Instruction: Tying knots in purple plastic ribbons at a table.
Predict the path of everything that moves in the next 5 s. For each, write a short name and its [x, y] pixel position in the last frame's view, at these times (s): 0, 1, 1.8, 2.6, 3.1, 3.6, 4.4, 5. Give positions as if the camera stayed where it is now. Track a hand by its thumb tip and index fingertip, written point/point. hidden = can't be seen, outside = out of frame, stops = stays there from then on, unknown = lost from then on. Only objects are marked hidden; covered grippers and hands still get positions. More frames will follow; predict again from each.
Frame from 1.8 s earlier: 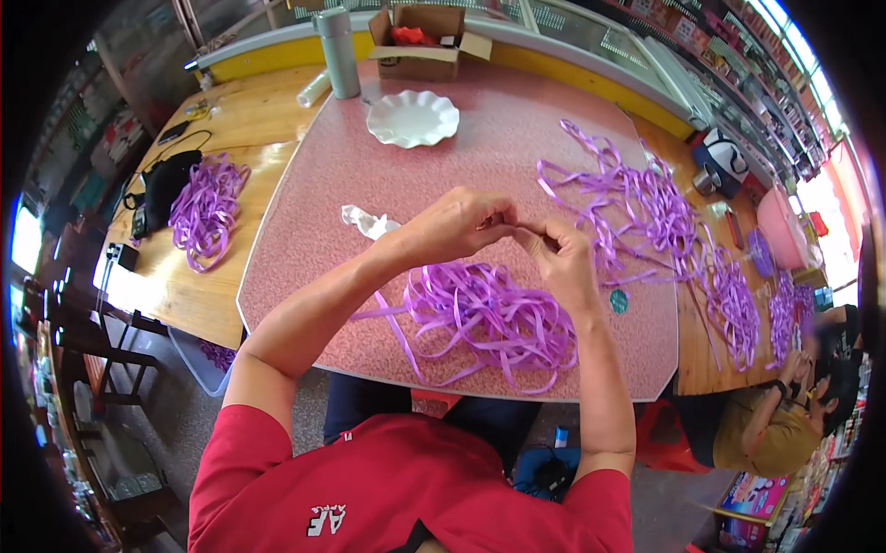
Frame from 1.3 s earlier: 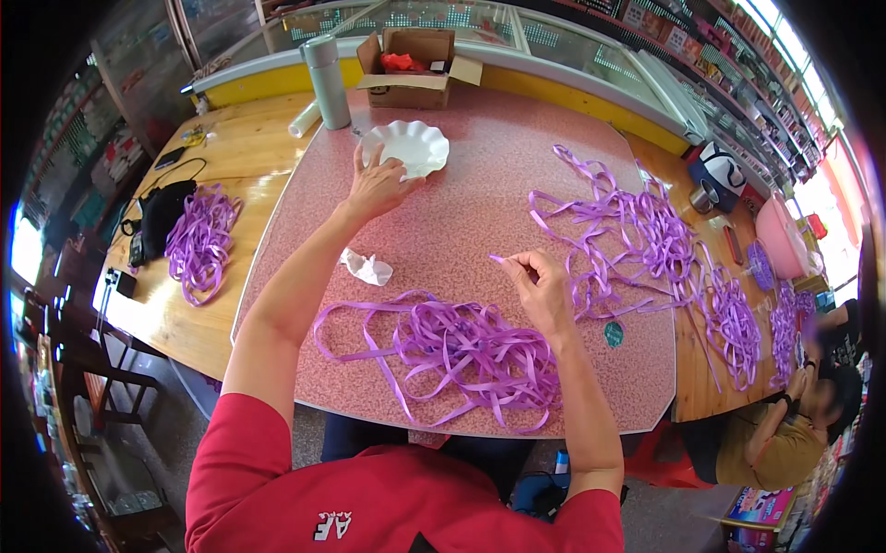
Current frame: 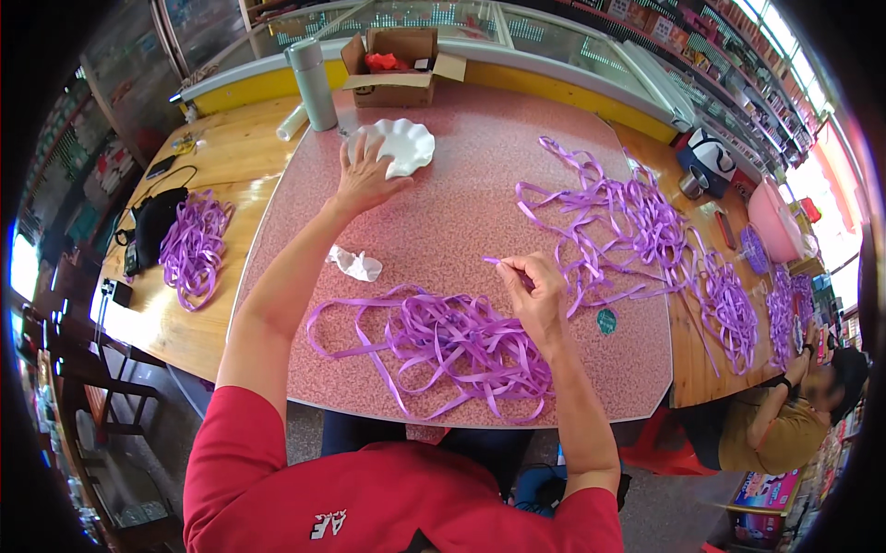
purple ribbon strand: [496, 261] [490, 294] [495, 313] [485, 293] [483, 300] [491, 298] [491, 297] [493, 306]
left hand: [409, 185]/[390, 160] [481, 293]/[478, 302] [482, 314]/[487, 311] [481, 298]/[484, 288] [481, 304]/[475, 294] [483, 301]/[480, 291] [483, 295]/[478, 291] [481, 305]/[488, 296]
right hand: [503, 268]/[508, 265] [502, 293]/[500, 280] [496, 293]/[489, 298] [494, 301]/[495, 294] [492, 301]/[496, 296] [504, 299]/[497, 302] [509, 290]/[501, 301] [501, 305]/[494, 303]

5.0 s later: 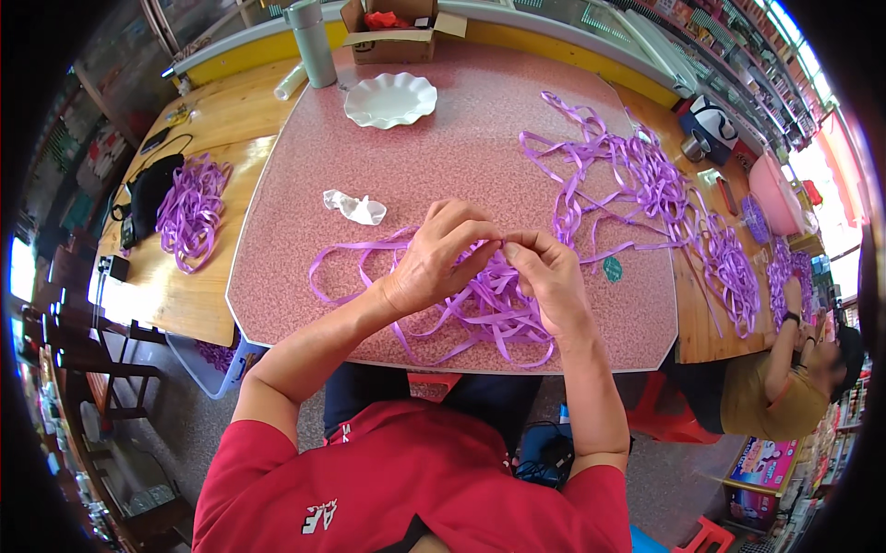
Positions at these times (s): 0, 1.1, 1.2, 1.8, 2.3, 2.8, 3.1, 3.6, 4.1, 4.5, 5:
purple ribbon strand: [501, 245] [502, 252] [502, 252] [508, 251] [504, 253] [508, 253] [511, 258] [537, 237] [574, 239] [513, 250] [492, 250]
left hand: [489, 244]/[496, 233] [490, 256]/[497, 242] [491, 256]/[496, 242] [491, 258]/[499, 243] [491, 257]/[492, 251] [495, 258]/[493, 247] [497, 266]/[504, 245] [526, 270]/[528, 252] [507, 218]/[508, 213] [424, 214]/[422, 213] [473, 246]/[473, 248]
right hand: [510, 244]/[502, 243] [511, 258]/[509, 255] [512, 258]/[511, 254] [516, 255]/[517, 256] [512, 259]/[514, 254] [519, 257]/[519, 256] [522, 263]/[526, 265] [551, 253]/[550, 259] [746, 288]/[738, 277] [658, 268]/[669, 258] [509, 269]/[505, 252]

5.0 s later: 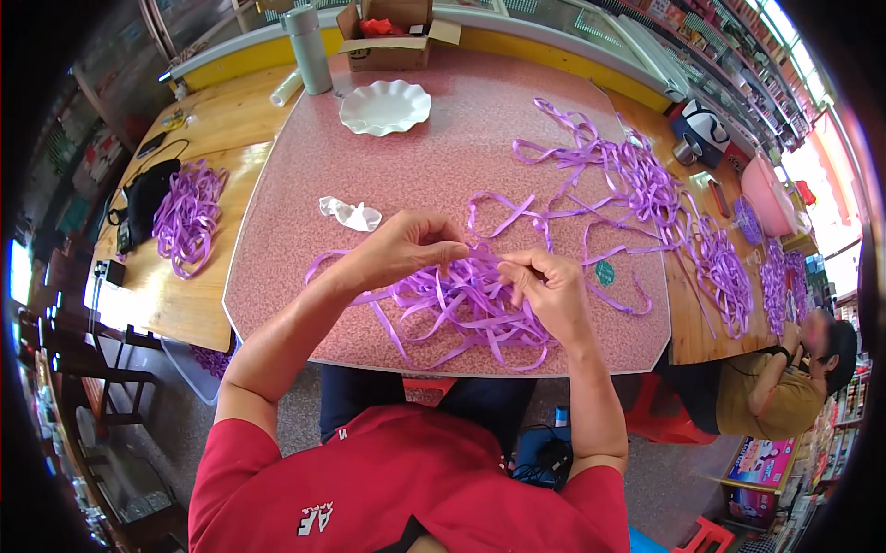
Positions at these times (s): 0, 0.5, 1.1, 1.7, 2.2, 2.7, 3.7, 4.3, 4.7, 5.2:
purple ribbon strand: [485, 256] [471, 255] [473, 257] [486, 262] [484, 265] [483, 252] [500, 255] [505, 257] [489, 255] [490, 254]
left hand: [466, 252]/[466, 254] [468, 254]/[464, 263] [464, 254]/[455, 265] [482, 252]/[477, 268] [473, 279]/[469, 276] [474, 269]/[467, 263] [493, 269]/[492, 258] [490, 275]/[491, 264] [454, 238]/[458, 242] [477, 269]/[478, 256]
right hand: [501, 274]/[498, 257] [484, 251]/[487, 215] [474, 273]/[475, 264] [488, 270]/[493, 258] [499, 264]/[495, 263] [498, 258]/[496, 257] [507, 255]/[500, 264] [516, 244]/[505, 248] [513, 263]/[511, 253] [499, 261]/[491, 262]

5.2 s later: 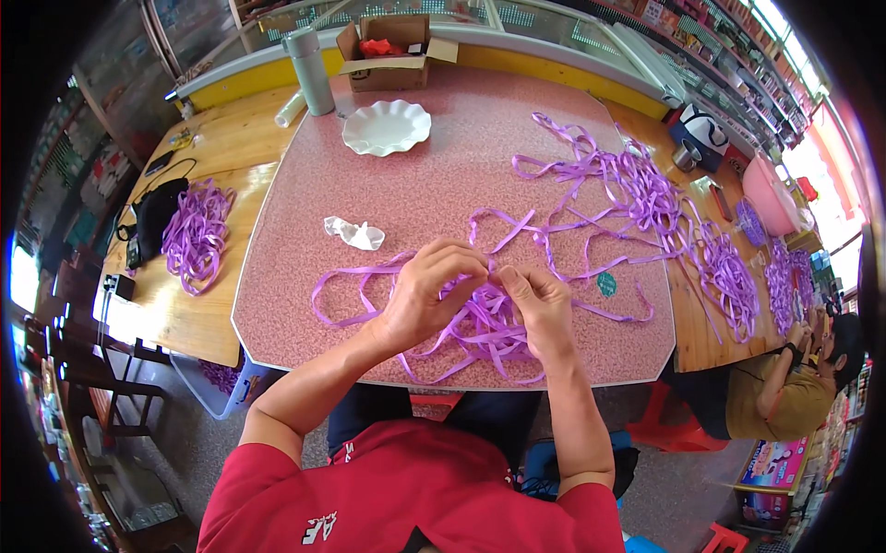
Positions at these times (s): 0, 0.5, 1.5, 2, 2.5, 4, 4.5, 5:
purple ribbon strand: [491, 268] [488, 265] [493, 278] [498, 267] [500, 265] [504, 281] stops
left hand: [479, 284]/[480, 271] [477, 289]/[479, 280] [485, 276]/[491, 276] [488, 266]/[491, 270] [489, 271]/[485, 257] [494, 299]/[492, 283] [496, 295]/[489, 287] [494, 297]/[500, 276]
right hand: [501, 275]/[494, 276] [493, 272]/[492, 280] [499, 283]/[499, 275] [500, 273]/[502, 271] [505, 271]/[504, 269] [509, 290]/[506, 282] [508, 296]/[506, 287] [508, 300]/[507, 289]

